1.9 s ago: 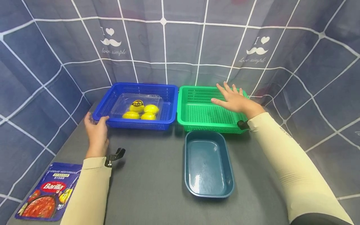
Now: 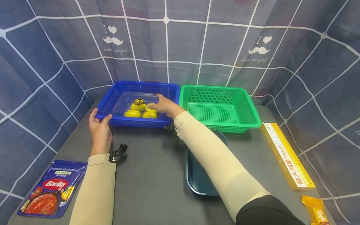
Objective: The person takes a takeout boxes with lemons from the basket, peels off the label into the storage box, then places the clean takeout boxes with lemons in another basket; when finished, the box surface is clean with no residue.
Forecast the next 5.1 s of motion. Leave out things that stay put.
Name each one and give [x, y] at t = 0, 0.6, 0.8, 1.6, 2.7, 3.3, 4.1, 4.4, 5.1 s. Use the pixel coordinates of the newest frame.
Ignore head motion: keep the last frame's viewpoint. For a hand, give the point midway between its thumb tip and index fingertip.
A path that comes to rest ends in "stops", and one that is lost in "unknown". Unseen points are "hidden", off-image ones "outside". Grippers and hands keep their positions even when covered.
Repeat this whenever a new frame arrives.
clear plastic box of lemons: [138, 106] [138, 106] [138, 105] [138, 99] [146, 104] [148, 121] [151, 144] [151, 147] [154, 148]
round black and gold label sticker: [139, 102] [140, 101] [139, 102] [141, 91] [150, 96] [151, 111] [150, 134] [151, 138] [153, 140]
right hand: [150, 100] [151, 101] [152, 101] [155, 92] [169, 96] [173, 110] [173, 131] [173, 135] [173, 138]

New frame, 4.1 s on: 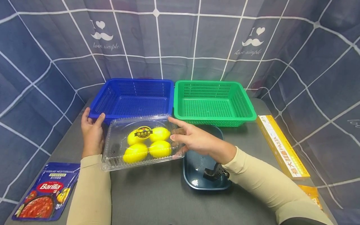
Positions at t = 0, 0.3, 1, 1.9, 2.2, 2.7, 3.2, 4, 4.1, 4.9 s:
round black and gold label sticker: [143, 132] [145, 136] stops
left hand: [92, 110] [92, 111] [91, 110] [91, 110] [90, 111] [94, 112] [122, 125] [127, 137] stops
right hand: [167, 128] [167, 132] [168, 135] [165, 138] [165, 137] [165, 137] [165, 137] [165, 137] [165, 137] [159, 125]

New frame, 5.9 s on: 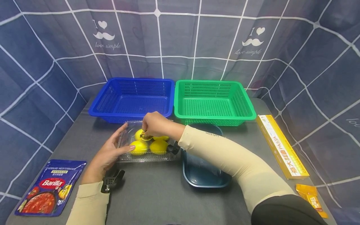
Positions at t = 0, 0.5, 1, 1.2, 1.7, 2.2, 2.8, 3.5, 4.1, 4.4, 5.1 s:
round black and gold label sticker: [147, 136] [147, 136] [147, 136] [147, 135] [146, 130] [173, 119] [196, 131] [203, 152] [200, 155] stops
right hand: [144, 135] [147, 133] [147, 132] [147, 131] [143, 125] [173, 114] [195, 128] [201, 149] [201, 144] [202, 132] [236, 119]

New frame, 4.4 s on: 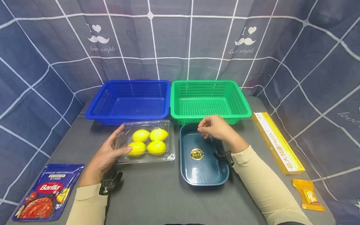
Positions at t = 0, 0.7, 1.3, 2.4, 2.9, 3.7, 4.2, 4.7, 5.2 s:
clear plastic box of lemons: [145, 142] [145, 142] [145, 142] [144, 144] [142, 141] [159, 115] [178, 95] [198, 95] [204, 100]
left hand: [125, 138] [125, 137] [124, 138] [120, 136] [114, 133] [133, 104] [154, 84] [176, 83] [186, 87]
right hand: [198, 131] [231, 117] stops

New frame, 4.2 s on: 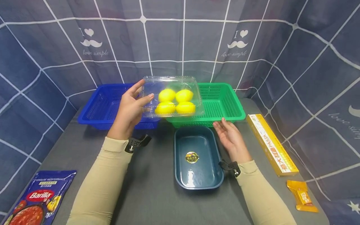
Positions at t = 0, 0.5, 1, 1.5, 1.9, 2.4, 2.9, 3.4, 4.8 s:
clear plastic box of lemons: [171, 98] [191, 97] [198, 103] [198, 105] [200, 106] stops
left hand: [147, 87] [169, 85] [180, 90] [182, 93] [185, 96] [185, 100] [181, 86] [160, 86] [96, 131]

